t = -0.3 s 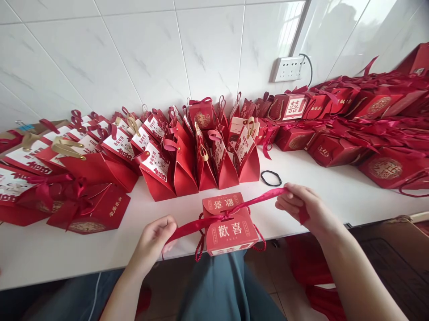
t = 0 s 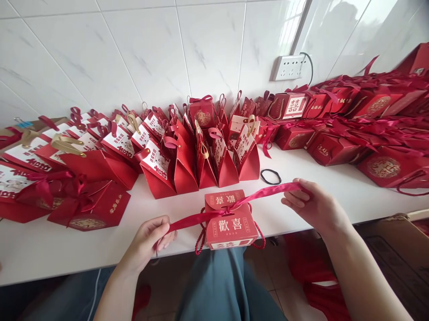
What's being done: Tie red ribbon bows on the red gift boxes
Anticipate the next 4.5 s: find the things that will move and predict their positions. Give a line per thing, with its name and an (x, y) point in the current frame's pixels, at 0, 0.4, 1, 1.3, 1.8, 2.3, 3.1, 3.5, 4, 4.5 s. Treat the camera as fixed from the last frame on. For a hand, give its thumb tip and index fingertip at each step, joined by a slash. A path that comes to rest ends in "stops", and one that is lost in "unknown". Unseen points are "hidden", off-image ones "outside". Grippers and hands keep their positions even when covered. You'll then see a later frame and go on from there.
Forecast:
left hand: (173, 221)/(158, 243) (172, 215)/(175, 218) (204, 213)/(195, 230) (203, 211)/(193, 229) (202, 211)/(192, 229) (203, 209)/(193, 228) (207, 216)/(212, 217) (206, 215)/(211, 216) (219, 194)/(219, 196) (216, 197)/(215, 201)
right hand: (295, 178)/(305, 194) (294, 186)/(289, 193) (247, 196)/(261, 214) (248, 200)/(264, 217) (253, 202)/(265, 217) (255, 204)/(264, 222) (227, 200)/(215, 202) (225, 202)/(219, 202) (224, 205)/(217, 213) (222, 204)/(220, 212)

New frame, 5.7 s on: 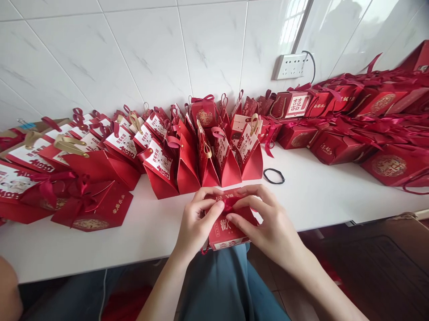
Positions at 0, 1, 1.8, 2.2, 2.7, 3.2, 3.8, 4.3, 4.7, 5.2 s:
red gift box with 歡喜 lettering and ribbon: (229, 223) (229, 220) (226, 223) (230, 221) (229, 221) (230, 222) (231, 222) (232, 221) (236, 226) (237, 227)
left hand: (222, 199)/(226, 217) (205, 215)/(207, 225) (204, 214)/(208, 224) (204, 213)/(202, 230) (210, 207)/(201, 230) (208, 212)/(201, 233) (208, 214)/(201, 232) (209, 215)/(203, 226) (217, 214)/(220, 212) (225, 216)/(227, 218)
right hand: (233, 210)/(234, 211) (254, 208)/(258, 220) (227, 210)/(223, 214) (247, 208)/(253, 208) (242, 214)/(256, 228) (245, 202)/(254, 216) (252, 206)/(260, 216) (250, 186)/(256, 196) (218, 201)/(221, 206) (218, 202)/(227, 211)

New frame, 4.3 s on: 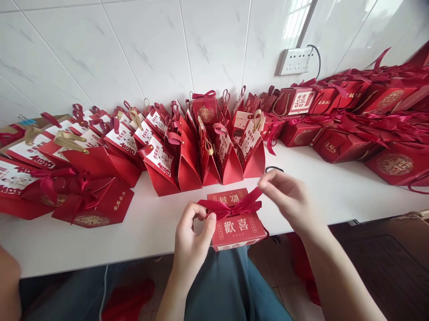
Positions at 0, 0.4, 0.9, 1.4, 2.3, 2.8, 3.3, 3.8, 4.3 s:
red gift box with 歡喜 lettering and ribbon: (233, 219) (237, 225) (238, 226) (240, 225) (241, 224) (241, 223) (236, 222) stops
left hand: (210, 213)/(204, 224) (218, 212)/(222, 210) (226, 214)/(228, 216) (231, 217)/(242, 215) (235, 219)/(248, 208) (228, 214)/(240, 201) (212, 214)/(201, 238) (213, 215)/(201, 236) (211, 212)/(202, 234)
right hand: (253, 185)/(258, 194) (219, 199)/(222, 205) (219, 200)/(228, 209) (219, 189)/(232, 201) (233, 172)/(242, 181) (245, 209)/(267, 227) (250, 205)/(266, 222) (253, 202)/(268, 219) (256, 201)/(269, 218)

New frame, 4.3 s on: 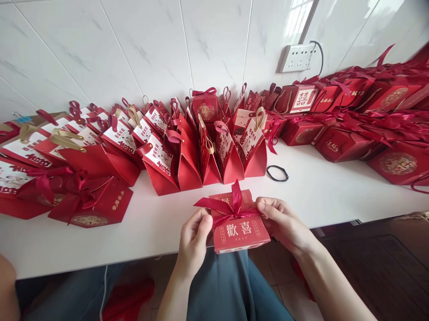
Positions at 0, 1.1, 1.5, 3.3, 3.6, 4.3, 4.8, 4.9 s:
red gift box with 歡喜 lettering and ribbon: (238, 222) (218, 213) (219, 212) hidden hidden outside hidden hidden
left hand: (212, 212)/(202, 234) (194, 215)/(182, 197) (190, 212)/(193, 209) (259, 205)/(256, 197) (261, 208)/(256, 200) (262, 207)/(262, 204) (253, 209)/(259, 208) (252, 209)/(259, 208)
right hand: (258, 201)/(271, 217) (250, 218)/(244, 215) (230, 235)/(227, 178) unknown

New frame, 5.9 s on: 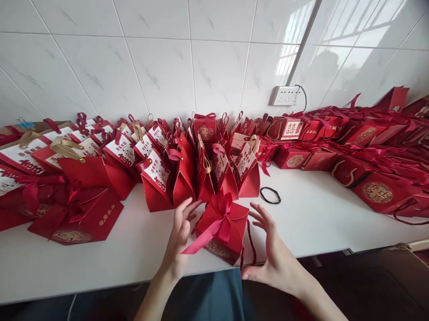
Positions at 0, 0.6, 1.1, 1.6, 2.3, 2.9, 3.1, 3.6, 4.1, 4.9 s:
red petal-top gift box with bow: (223, 229) (235, 218) (238, 241) (237, 243) (237, 246) (238, 246) (237, 246) (237, 246) (237, 245) (234, 247)
left hand: (184, 220)/(189, 203) (214, 225)/(208, 205) (197, 234)/(198, 248) (211, 224)/(198, 251) (208, 227)/(202, 255) (212, 226)/(202, 256) (211, 226)/(201, 256) (212, 226)/(201, 256) (209, 226)/(200, 255) (200, 247)/(201, 267)
right hand: (243, 274)/(257, 205) (266, 232)/(260, 203) (280, 209)/(262, 228) (248, 214)/(265, 235) (255, 219)/(265, 245) (256, 218)/(265, 245) (255, 219)/(265, 245) (256, 219)/(265, 245) (256, 220)/(264, 244) (266, 278)/(253, 218)

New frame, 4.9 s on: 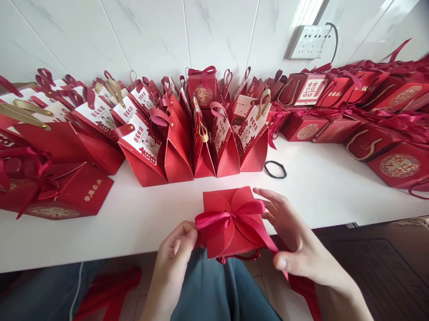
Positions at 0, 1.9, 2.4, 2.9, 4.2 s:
red gift box with gold emblem and bow: (402, 164) (402, 164) (402, 164) (402, 164) (226, 199)

